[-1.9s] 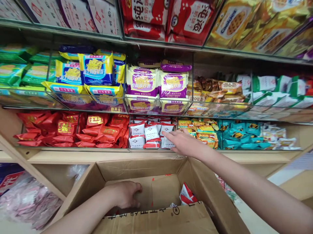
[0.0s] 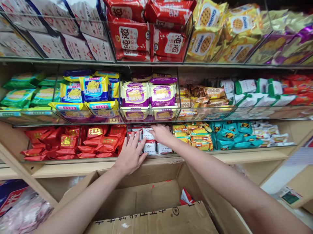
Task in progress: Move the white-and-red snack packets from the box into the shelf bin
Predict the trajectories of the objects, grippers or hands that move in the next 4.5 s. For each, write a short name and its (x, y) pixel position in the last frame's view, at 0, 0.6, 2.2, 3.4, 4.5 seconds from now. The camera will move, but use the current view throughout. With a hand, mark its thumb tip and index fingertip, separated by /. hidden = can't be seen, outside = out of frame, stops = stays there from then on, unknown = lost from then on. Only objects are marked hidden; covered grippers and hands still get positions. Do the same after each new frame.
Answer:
white-and-red snack packet: hidden hidden (127, 204) (140, 200) (131, 196)
white-and-red snack packet: (186, 197) (186, 197) (177, 205) (149, 169) (145, 169)
left hand: (146, 152)/(146, 138) (150, 154)/(151, 140) (128, 202)/(133, 189) (148, 178)/(150, 168) (142, 172)/(143, 164)
right hand: (150, 131)/(151, 129) (162, 148)/(158, 140) (182, 206)/(176, 207) (155, 171)/(155, 159) (155, 182)/(149, 172)

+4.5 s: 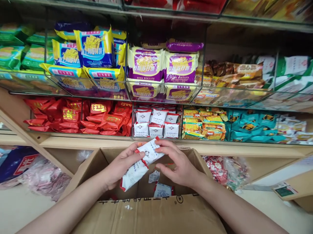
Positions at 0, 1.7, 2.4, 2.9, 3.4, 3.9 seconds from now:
white-and-red snack packet: (134, 175) (140, 196) (147, 157) (147, 161) (170, 114) (161, 107)
left hand: (146, 153)/(147, 145) (155, 180)/(159, 175) (148, 159)/(143, 142) (146, 156)/(146, 150) (145, 151)/(150, 157) (153, 169)/(154, 171)
right hand: (160, 165)/(155, 154) (170, 107)/(168, 105) (148, 163)/(148, 154) (159, 166)/(144, 157) (176, 120)/(170, 110) (168, 113)/(165, 108)

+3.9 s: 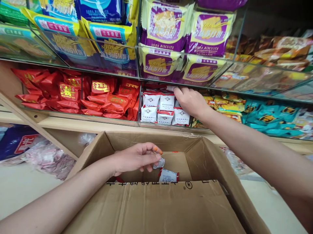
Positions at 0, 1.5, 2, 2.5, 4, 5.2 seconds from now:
white-and-red snack packet: (168, 176) (168, 176) (168, 176) (168, 176) (164, 154) (165, 137)
left hand: (163, 154)/(162, 156) (160, 181)/(162, 179) (160, 181)/(162, 177) (160, 181)/(159, 177) (169, 155)/(162, 151) (168, 140)/(160, 122)
right hand: (180, 96)/(175, 91) (165, 86)/(160, 81) (168, 84)/(164, 85) unknown

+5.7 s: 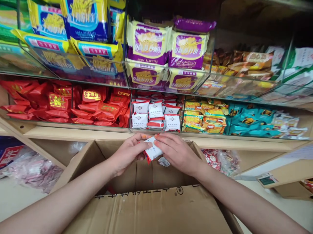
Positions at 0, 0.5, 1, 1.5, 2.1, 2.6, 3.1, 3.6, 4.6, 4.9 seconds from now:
white-and-red snack packet: (153, 150) (151, 146) (151, 141) (149, 124) hidden hidden hidden hidden hidden hidden
left hand: (152, 143)/(151, 139) (146, 138)/(150, 134) (145, 132)/(151, 132) (140, 129)/(146, 125) (153, 157)/(159, 153) (155, 181)/(163, 170) (156, 185)/(161, 169) (154, 190)/(159, 176) (148, 164)/(154, 157) (147, 151)/(157, 141)
right hand: (164, 151)/(154, 145) (164, 149)/(157, 148) (162, 143)/(155, 139) (159, 137)/(152, 132) (174, 104)/(174, 106) (172, 102)/(171, 104) (167, 106)/(165, 107) (164, 101)/(164, 103) (154, 120)/(153, 112) (152, 119)/(151, 109)

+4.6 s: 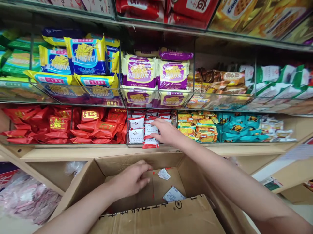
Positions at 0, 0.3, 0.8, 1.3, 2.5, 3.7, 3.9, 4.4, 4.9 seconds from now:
left hand: (147, 180)/(154, 171) (145, 166)/(155, 155) (145, 162)/(154, 144) (145, 161)/(154, 145) (142, 142)/(146, 135) (139, 139)/(143, 126) (140, 135)/(141, 123) (141, 125)/(140, 121) (137, 126)/(140, 119)
right hand: (151, 134)/(150, 126) (149, 134)/(148, 124) (148, 133)/(147, 124) (148, 132)/(148, 121) (154, 125)/(155, 122) (154, 127)/(153, 121) (152, 127)/(150, 122) (150, 126)/(150, 116) (151, 116)/(151, 115)

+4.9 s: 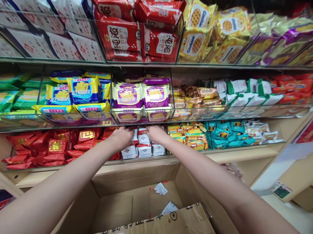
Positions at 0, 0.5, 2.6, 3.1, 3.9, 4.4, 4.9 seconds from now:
white-and-red snack packet: (169, 209) (169, 209) (165, 214) (152, 179) (143, 169) (141, 178) (143, 139)
left hand: (132, 141)/(134, 134) (130, 135)/(135, 129) unknown
right hand: (144, 132)/(144, 130) (146, 130)/(146, 127) (167, 218)/(164, 219) (153, 164)/(155, 173) (157, 168)/(154, 158) (149, 195)/(145, 172) (151, 146)/(143, 137)

